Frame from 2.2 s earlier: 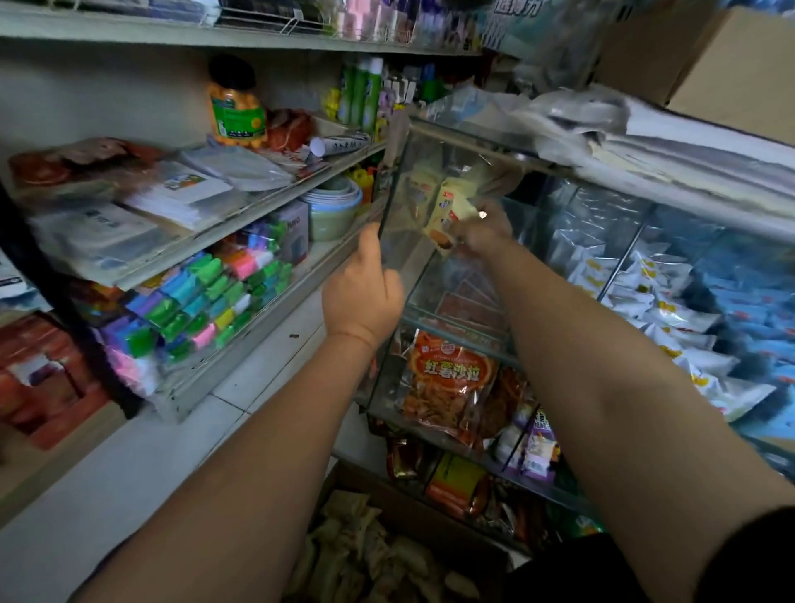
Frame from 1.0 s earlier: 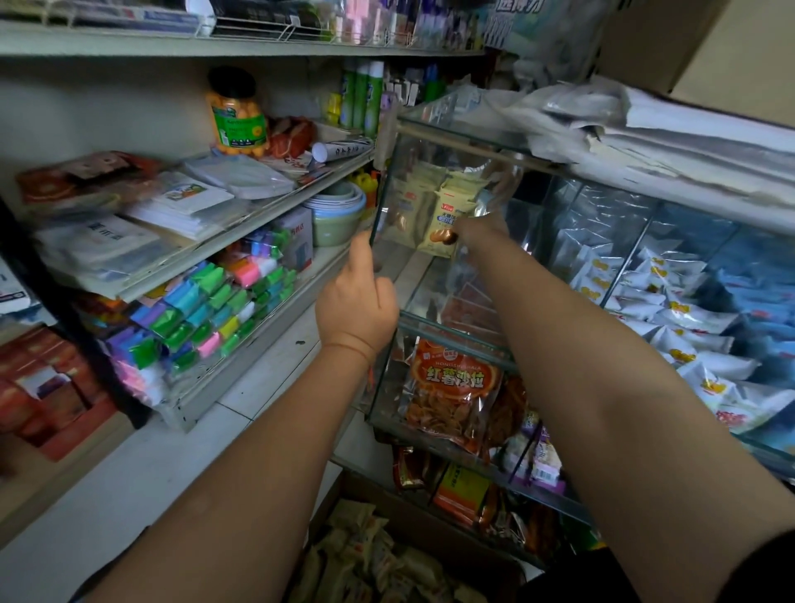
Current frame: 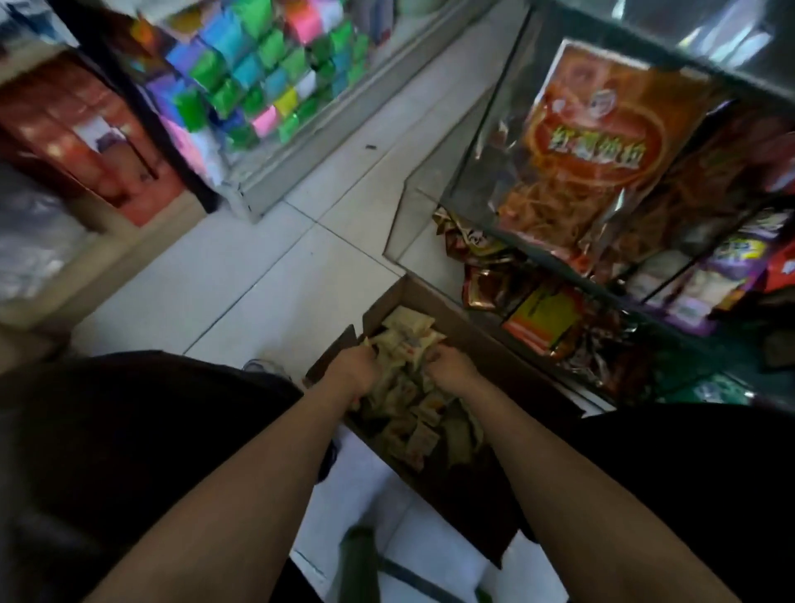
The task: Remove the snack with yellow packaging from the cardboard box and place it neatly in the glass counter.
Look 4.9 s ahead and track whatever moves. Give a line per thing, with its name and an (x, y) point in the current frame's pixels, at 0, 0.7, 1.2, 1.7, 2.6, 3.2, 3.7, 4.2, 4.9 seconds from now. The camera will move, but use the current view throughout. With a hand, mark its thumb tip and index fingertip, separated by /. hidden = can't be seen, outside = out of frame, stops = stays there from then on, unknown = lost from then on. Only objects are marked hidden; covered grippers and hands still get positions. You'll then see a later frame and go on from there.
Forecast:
yellow snack packet: hidden (407, 345) (434, 335) (534, 104) hidden outside outside outside outside
yellow snack packet: hidden (357, 363) (386, 341) (365, 185) outside outside outside outside outside
left hand: (374, 357)/(369, 367) (390, 373)/(380, 365) (389, 325)/(384, 339) (404, 169)/(415, 162) outside outside outside outside outside
right hand: (423, 366)/(423, 366) (403, 332)/(412, 346) (432, 341)/(433, 344) (486, 123)/(526, 100) outside outside outside outside outside

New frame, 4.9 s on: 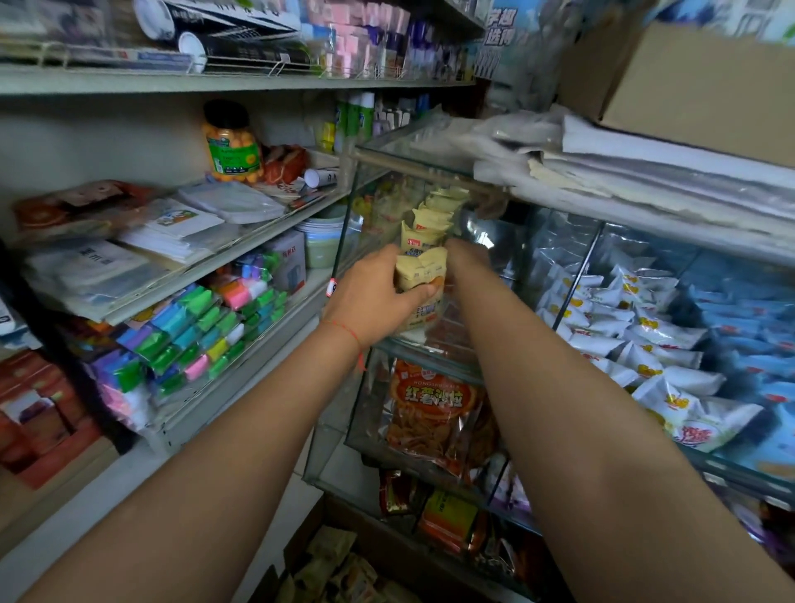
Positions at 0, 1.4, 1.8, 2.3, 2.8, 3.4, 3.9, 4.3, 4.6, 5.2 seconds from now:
yellow snack packet: (421, 283) (407, 261) stops
yellow snack packet: hidden hidden hidden hidden (304, 571) (307, 579) (304, 578) (301, 522) (275, 455) (372, 332)
yellow snack packet: hidden hidden hidden hidden hidden (345, 584) (347, 582) (337, 529) (342, 467) (448, 257)
left hand: (434, 283)/(412, 264) (393, 332)/(375, 333) (384, 340)/(369, 333) (303, 567)/(295, 574) (300, 585)/(300, 599) (324, 595)/(307, 592) (318, 556)/(313, 572) (306, 505)/(316, 513) (280, 434)/(299, 431) (386, 316)/(376, 330)
right hand: (442, 239)/(446, 251) (395, 281)/(417, 264) (411, 233)/(418, 236) (328, 514)/(328, 525) (320, 541)/(319, 534) (346, 559)/(347, 558) outside/(349, 597) (334, 564)/(337, 543) (344, 462)/(363, 427) (410, 265)/(449, 234)

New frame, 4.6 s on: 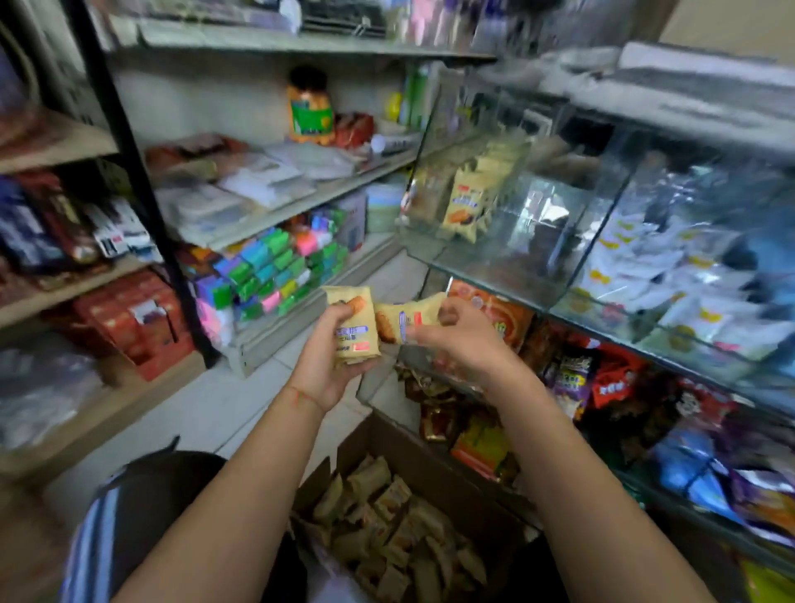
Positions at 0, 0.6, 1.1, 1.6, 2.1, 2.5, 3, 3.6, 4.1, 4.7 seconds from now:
yellow snack packet: (353, 323) (439, 225) (430, 229) (424, 218) (483, 171) (464, 194) (444, 211) (444, 210) (448, 215) (450, 217)
yellow snack packet: (409, 320) (499, 160) (461, 198) (466, 185) stops
left hand: (358, 308)/(372, 309) (452, 211)/(442, 225) (440, 222)/(442, 215) (431, 198)/(432, 210) (430, 213)/(429, 226) (438, 236)/(425, 237) stops
right hand: (405, 337)/(421, 320) (474, 178)/(510, 157) (450, 218)/(469, 207) (498, 178)/(491, 190) (479, 173)/(491, 173) (463, 200)/(480, 195) (422, 235)/(442, 237) (424, 233)/(450, 223) (438, 217)/(458, 212) (441, 217)/(462, 217)

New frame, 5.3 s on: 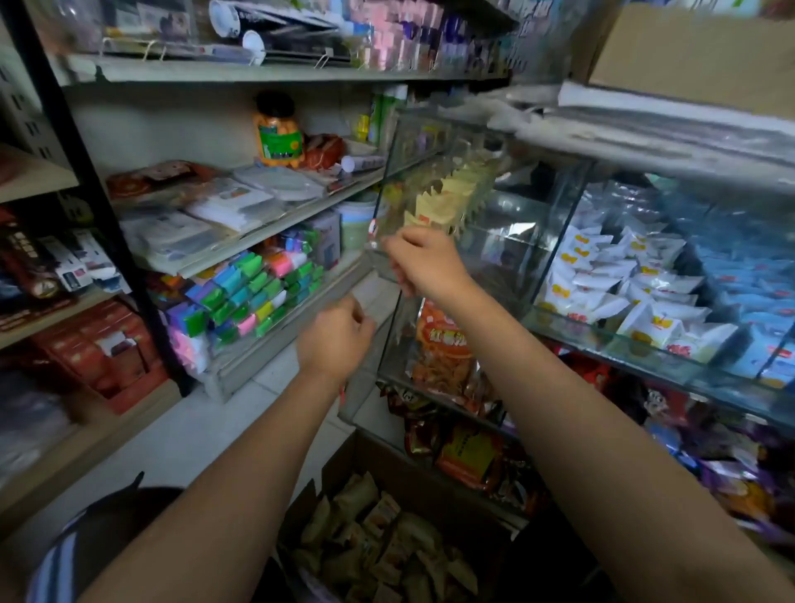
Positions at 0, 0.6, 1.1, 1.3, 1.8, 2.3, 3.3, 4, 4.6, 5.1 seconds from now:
yellow snack packet: hidden (348, 490) (352, 498) (366, 481) (366, 367) (449, 197) (408, 241) (427, 218) stops
left hand: (366, 312)/(360, 321) (331, 495)/(328, 507) (338, 511)/(333, 518) (335, 492)/(335, 501) (348, 364)/(364, 367) (379, 265)/(379, 239) (381, 262)/(387, 256) (346, 411)/(346, 420) (342, 519)/(327, 500) (341, 520)/(333, 513)
right hand: (391, 244)/(395, 263) (359, 476)/(354, 480) (349, 483)/(349, 496) (357, 466)/(362, 470) (363, 376)/(362, 381) (427, 213)/(459, 192) (404, 243)/(429, 237) (370, 393)/(376, 408) (344, 540)/(345, 535) (359, 524)/(356, 530)

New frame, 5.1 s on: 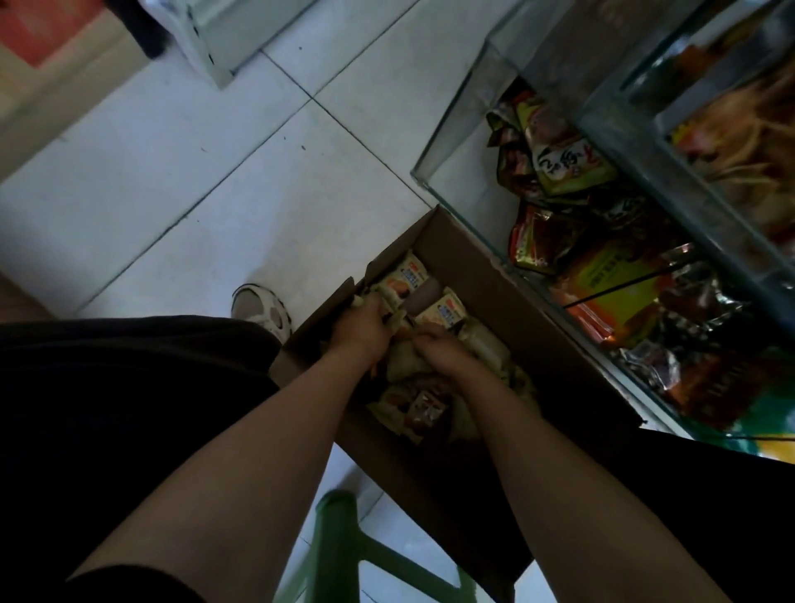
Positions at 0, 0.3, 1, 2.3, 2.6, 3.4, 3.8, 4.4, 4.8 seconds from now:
yellow snack packet: (407, 357) (462, 349) hidden hidden hidden hidden hidden hidden hidden
yellow snack packet: (376, 311) (400, 314) hidden hidden hidden hidden hidden hidden hidden
left hand: (390, 324)/(380, 308) (414, 314)/(424, 277) unknown
right hand: (413, 333)/(407, 333) (456, 312)/(454, 298) unknown

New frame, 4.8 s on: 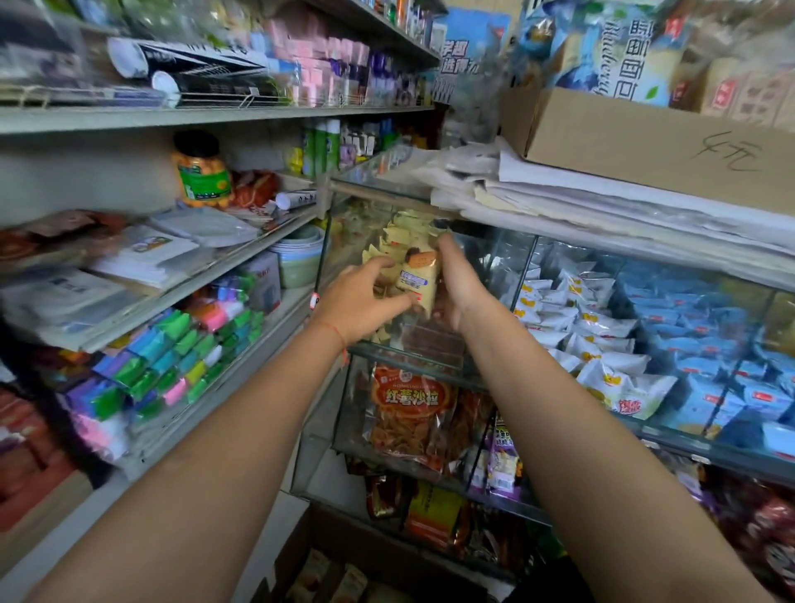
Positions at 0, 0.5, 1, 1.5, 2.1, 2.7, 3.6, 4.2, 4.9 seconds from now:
yellow snack packet: (417, 280) (404, 259) (407, 258) (387, 273) (457, 226) (430, 256) (447, 301) hidden hidden
left hand: (414, 296)/(399, 263) (415, 292)/(387, 261) (403, 297)/(382, 244) (393, 299)/(370, 269) (404, 303)/(384, 258) (409, 307)/(390, 275) (360, 429)/(337, 443) (315, 601)/outside outside
right hand: (434, 238)/(405, 265) (397, 261)/(413, 263) (401, 248)/(428, 242) (394, 270)/(382, 234) (436, 250)/(432, 232) (412, 281)/(410, 271) (388, 408)/(388, 408) (355, 594)/(356, 584) (333, 592)/(332, 581)

